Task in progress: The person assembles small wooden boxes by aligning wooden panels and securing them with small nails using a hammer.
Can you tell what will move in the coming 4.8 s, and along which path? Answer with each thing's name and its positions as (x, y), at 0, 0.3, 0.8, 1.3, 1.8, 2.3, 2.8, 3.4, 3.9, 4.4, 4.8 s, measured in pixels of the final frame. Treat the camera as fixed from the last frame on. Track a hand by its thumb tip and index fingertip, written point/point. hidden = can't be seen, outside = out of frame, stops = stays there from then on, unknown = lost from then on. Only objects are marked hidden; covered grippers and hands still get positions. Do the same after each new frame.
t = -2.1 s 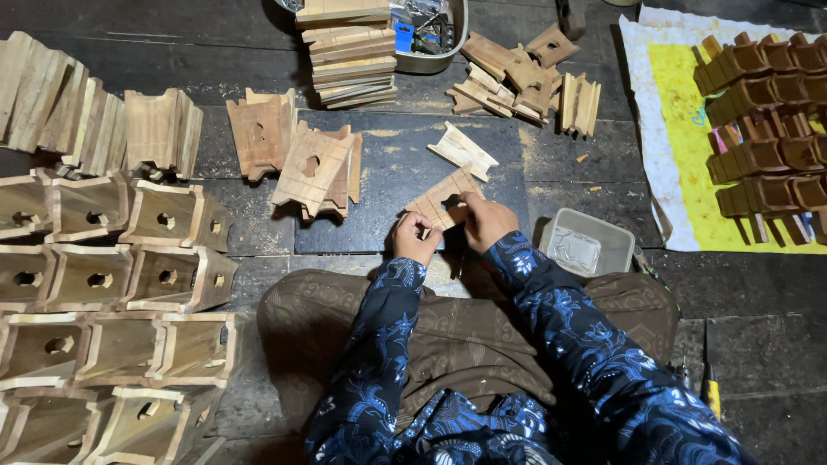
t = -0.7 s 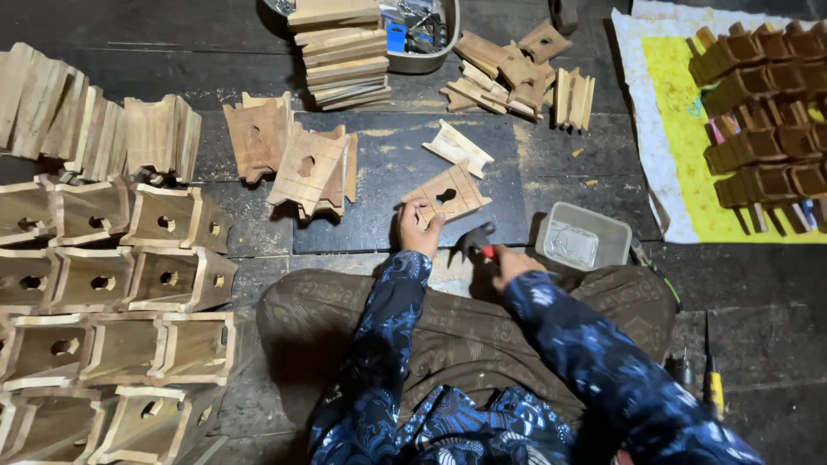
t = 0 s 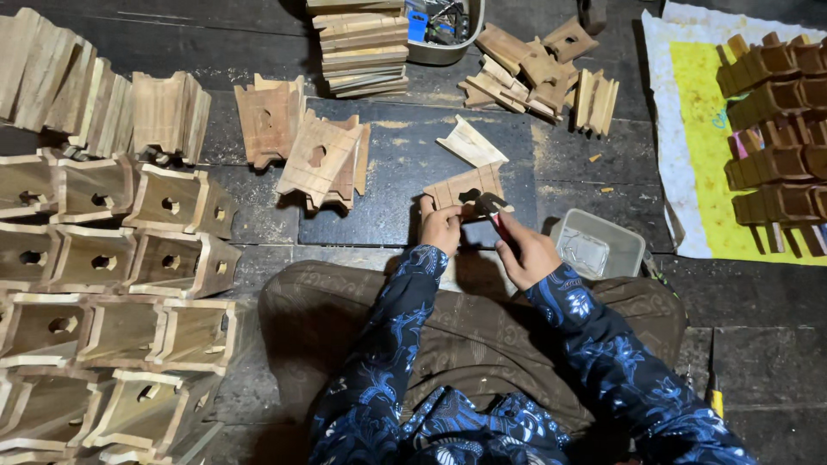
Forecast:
wooden box assembly with keyhole panel: (467, 192) (466, 192) (468, 189) (464, 188) (467, 186) (468, 184) (477, 172) (470, 172) (472, 167) (476, 180) (476, 175)
claw hammer with red and black handle: (494, 216) (494, 217) (494, 217) (526, 208) (510, 214) (519, 203) (509, 199) (512, 201) (512, 199) (526, 200) (520, 201)
left hand: (454, 214)/(463, 212) (457, 217)/(469, 212) (454, 212)/(467, 206) (479, 215)/(463, 198) (478, 213)/(465, 198) (477, 209)/(468, 189) (485, 195)/(480, 181) (471, 197)/(470, 197) (475, 196)/(470, 190) stops
right hand: (499, 242)/(499, 211) (496, 246)/(495, 218) (498, 246)/(497, 222) (513, 232)/(528, 206) (504, 235)/(510, 207) (510, 221)/(515, 195) (504, 220)/(508, 196) (508, 224)/(515, 202) (508, 229)/(515, 203) (524, 229)/(531, 199) (512, 231)/(517, 207)

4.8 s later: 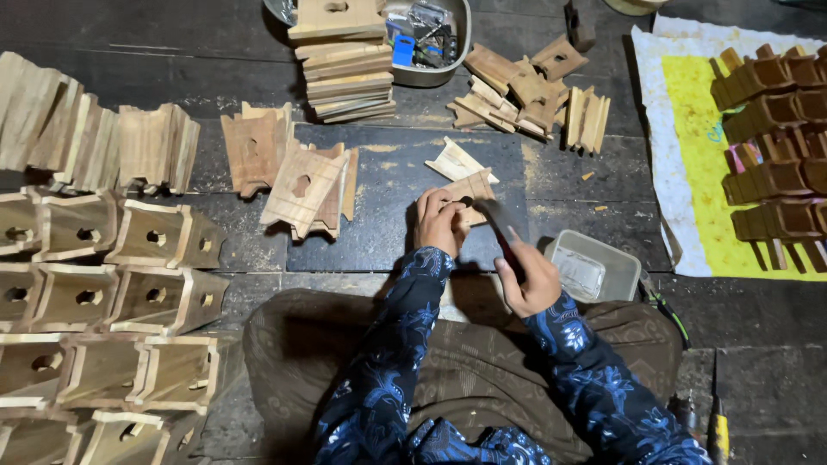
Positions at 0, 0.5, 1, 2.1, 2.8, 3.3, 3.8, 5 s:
wooden box assembly with keyhole panel: (464, 199) (465, 202) (465, 198) (462, 202) (463, 200) (461, 206) (461, 196) (411, 235)
claw hammer with red and black handle: (504, 230) (512, 226) (488, 228) (491, 233) (492, 235) (488, 238) (482, 237) (534, 228)
left hand: (465, 225)/(459, 209) (471, 225)/(461, 211) (465, 228)/(461, 212) (461, 229)/(459, 209) (457, 229)/(457, 210) (463, 226)/(459, 210) (463, 226)/(460, 207) (432, 243)/(404, 229)
right hand: (497, 261)/(501, 237) (501, 254)/(507, 231) (489, 255)/(489, 231) (493, 258)/(495, 235) (491, 262)/(492, 239) (493, 258)/(494, 238) (492, 255)/(493, 234) (423, 267)/(435, 238)

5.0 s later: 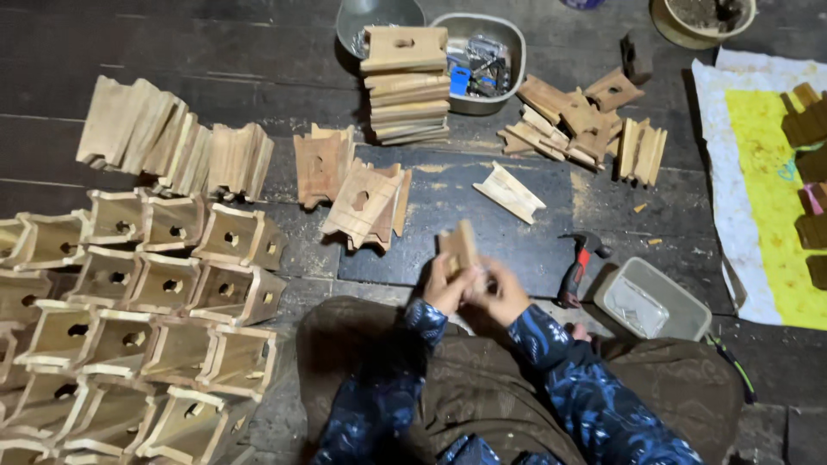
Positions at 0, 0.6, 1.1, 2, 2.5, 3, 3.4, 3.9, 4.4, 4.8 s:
wooden box assembly with keyhole panel: (459, 252) (428, 247) (428, 245) (498, 229) (484, 225) (487, 236) stops
pale narrow wooden side panel: (509, 194) (497, 203) (485, 240) (505, 260) (478, 253) (482, 262) (485, 264) (486, 264) (506, 264) (505, 264)
left hand: (479, 261)/(452, 246) (451, 276)/(411, 240) (454, 280)/(416, 231) (492, 257)/(471, 200) (462, 260)/(444, 245) (457, 262)/(441, 245) (453, 259)/(440, 255) (455, 261)/(444, 254) (492, 264)/(487, 255) (491, 263)/(486, 255)
right hand: (469, 284)/(482, 257) (509, 227)/(515, 209) (499, 261)/(502, 238) (511, 253)/(519, 244) (510, 255)/(517, 246) (511, 264)/(519, 254) (512, 265)/(517, 258) (513, 263)/(516, 257) (515, 263)/(517, 254) (611, 285)/(622, 279)

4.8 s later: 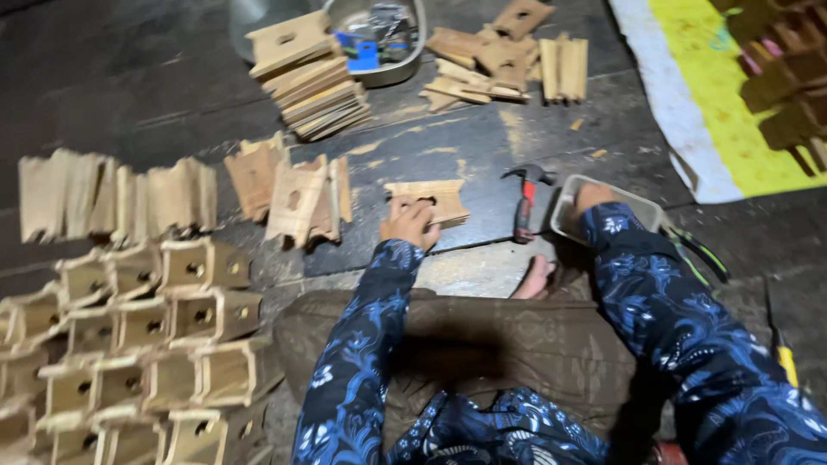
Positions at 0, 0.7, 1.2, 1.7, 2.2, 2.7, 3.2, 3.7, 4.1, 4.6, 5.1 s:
claw hammer with red and black handle: (527, 195) (527, 195) (527, 195) (527, 195) (527, 195) (527, 195) (527, 195) (527, 195) (527, 195) (531, 184) (545, 177)
right hand: (570, 213)/(581, 203) (598, 191)/(597, 187) (493, 188)/(494, 184) (466, 205)/(466, 200) (463, 210)/(462, 209) (459, 209)/(459, 209) (456, 212)/(457, 212) (464, 218)/(459, 196) (461, 219)/(463, 216) (505, 211)/(521, 189) (536, 188)/(541, 185)

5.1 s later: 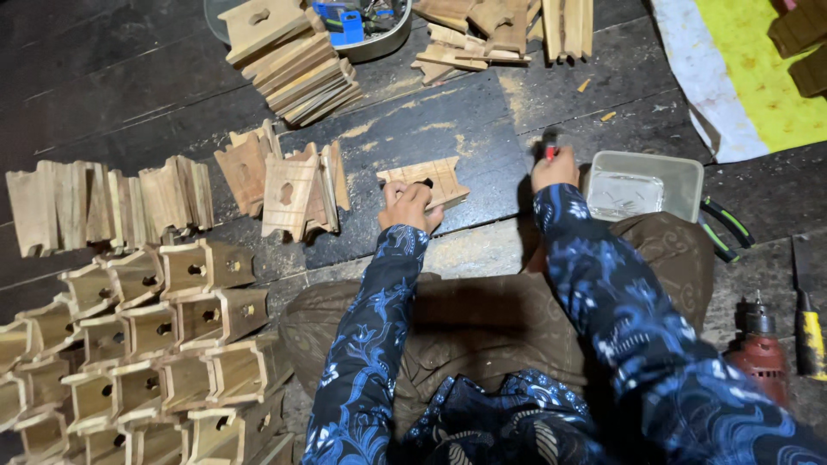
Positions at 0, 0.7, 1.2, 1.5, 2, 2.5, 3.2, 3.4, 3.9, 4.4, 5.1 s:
pale narrow wooden side panel: (447, 203) hidden hidden hidden hidden hidden (436, 208) (430, 212) (434, 211) (437, 208) (438, 205)
claw hammer with red and black handle: (550, 150) (486, 175) (470, 195) (474, 198) (471, 204) (471, 205) (485, 157) (478, 153) (475, 173) stops
clear plastic nail container: (643, 189) (643, 189) (643, 189) (643, 189) (643, 189) (643, 189) (643, 189) (643, 189) (640, 179) (627, 179) (628, 171)
left hand: (443, 210)/(427, 208) (443, 209)/(427, 208) (443, 210)/(427, 207) (443, 211)/(427, 208) (442, 211)/(428, 207) (445, 207)/(429, 206) (428, 216)/(418, 199) (412, 223)/(392, 211) (413, 224)/(395, 221) (417, 223)/(404, 218) (419, 223)/(405, 220)
right hand: (540, 163)/(546, 159) (491, 195)/(491, 173) (481, 212)/(478, 194) (486, 214)/(480, 195) (487, 215)/(483, 201) (478, 216)/(472, 201) (490, 172)/(492, 154) (489, 161)/(490, 148) (592, 190)/(602, 182) (597, 189)/(607, 181) (599, 171)/(603, 175)

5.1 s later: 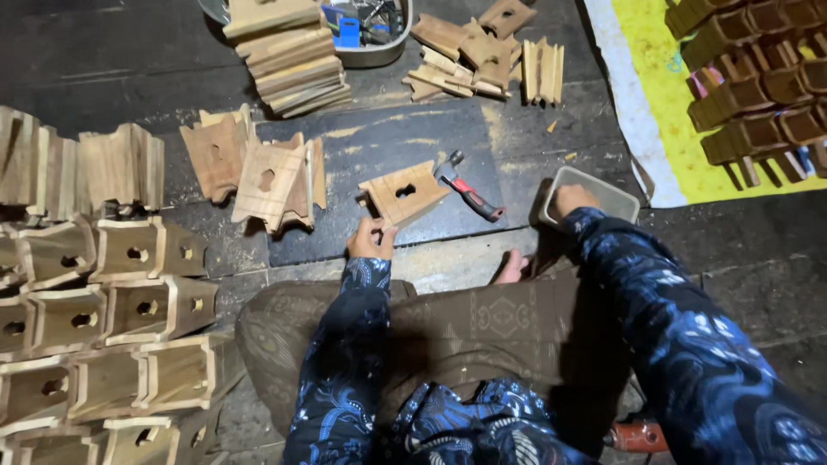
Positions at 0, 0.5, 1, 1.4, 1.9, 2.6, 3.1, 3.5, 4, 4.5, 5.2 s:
claw hammer with red and black handle: (463, 187) (463, 187) (463, 187) (463, 187) (463, 187) (463, 187) (463, 187) (463, 187) (469, 184) (507, 167) (451, 202)
small metal nail: hidden hidden hidden (414, 211) (394, 215) (405, 220) (398, 222) hidden hidden hidden hidden
right hand: (559, 202)/(561, 206) (558, 204)/(558, 198) (578, 179)/(581, 176) (423, 210)/(415, 207) (404, 215)/(396, 214) (407, 215)/(408, 214) (404, 217)/(407, 218) (441, 204)/(438, 186) (473, 204)/(483, 193) (510, 177)/(513, 175) (453, 229)/(449, 205)

